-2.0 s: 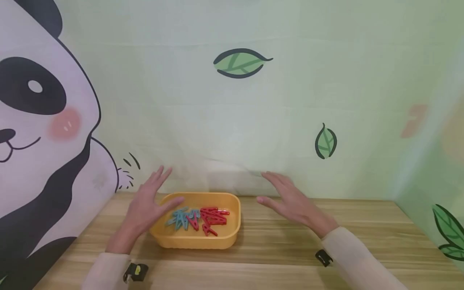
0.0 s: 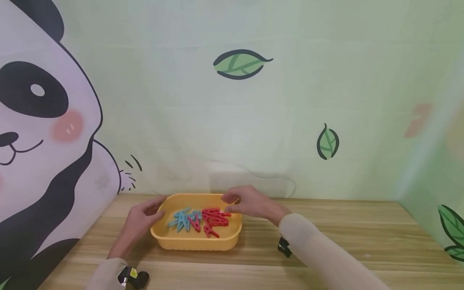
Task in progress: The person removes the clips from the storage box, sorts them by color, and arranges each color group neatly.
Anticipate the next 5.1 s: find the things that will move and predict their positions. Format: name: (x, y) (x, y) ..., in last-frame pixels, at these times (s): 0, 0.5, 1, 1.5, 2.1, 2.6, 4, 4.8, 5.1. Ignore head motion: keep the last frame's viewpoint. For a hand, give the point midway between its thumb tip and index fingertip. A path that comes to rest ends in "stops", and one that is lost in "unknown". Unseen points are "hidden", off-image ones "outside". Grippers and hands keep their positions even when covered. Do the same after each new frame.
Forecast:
red clothespin: (220, 222) (220, 222) (220, 222) (220, 222) (216, 222) (216, 221) (228, 205) (253, 201) (264, 203)
right hand: (221, 201) (221, 207) (219, 210) (218, 214) (217, 218) (218, 218) (228, 203) (251, 198) (261, 200)

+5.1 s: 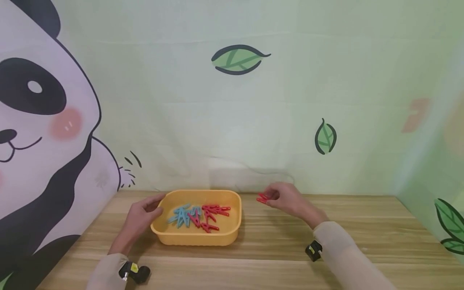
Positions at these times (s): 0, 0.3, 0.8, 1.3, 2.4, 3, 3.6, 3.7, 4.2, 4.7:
red clothespin: (262, 198) (266, 203) (266, 211) stops
right hand: (260, 196) (263, 200) (262, 207) (259, 207) (263, 204) (262, 205) (262, 202) (262, 202) (252, 192) (235, 190)

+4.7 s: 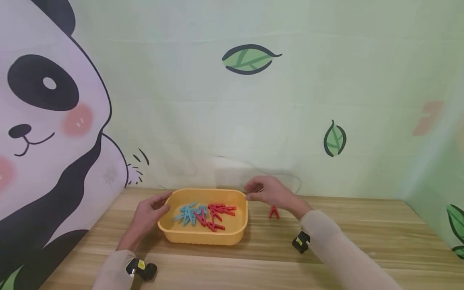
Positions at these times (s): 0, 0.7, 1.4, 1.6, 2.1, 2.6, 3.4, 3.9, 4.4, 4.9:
red clothespin: (215, 227) (215, 227) (215, 227) (215, 227) (213, 226) (213, 225) (222, 211) (235, 201) (253, 197) (264, 197)
right hand: (242, 190) (225, 205) (216, 217) (214, 219) (214, 220) (215, 220) (222, 207) (233, 200) (250, 194) (261, 194)

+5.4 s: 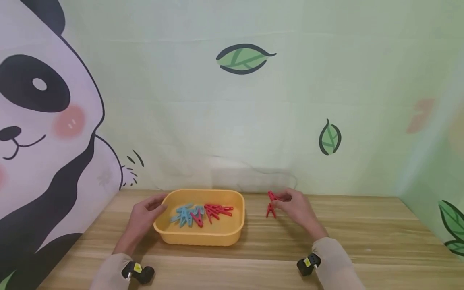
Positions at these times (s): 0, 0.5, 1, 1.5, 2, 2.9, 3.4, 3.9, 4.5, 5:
red clothespin: (273, 199) (283, 203) (286, 207) (289, 208) stops
right hand: (269, 196) (278, 200) (282, 204) (282, 208) (283, 208) (280, 196) (259, 190) (234, 194) (213, 203) (205, 211)

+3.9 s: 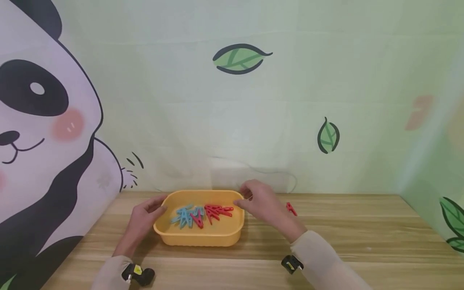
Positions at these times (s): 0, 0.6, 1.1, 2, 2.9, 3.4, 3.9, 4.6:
red clothespin: (199, 221) (199, 221) (199, 221) (198, 219) (200, 216) (209, 209) (230, 205) (258, 197)
right hand: (234, 194) (213, 204) (204, 212) (199, 216) (205, 211) (213, 205) (232, 202) (258, 195)

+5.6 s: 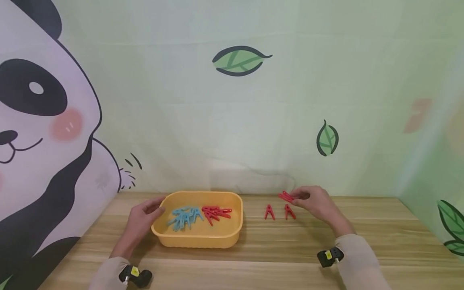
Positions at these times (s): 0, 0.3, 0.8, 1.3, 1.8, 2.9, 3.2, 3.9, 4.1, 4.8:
red clothespin: (287, 197) (293, 198) (303, 205) (306, 211) (306, 213) (306, 215) (308, 214) (311, 214) stops
right hand: (284, 196) (291, 197) (300, 202) (304, 207) (302, 206) stops

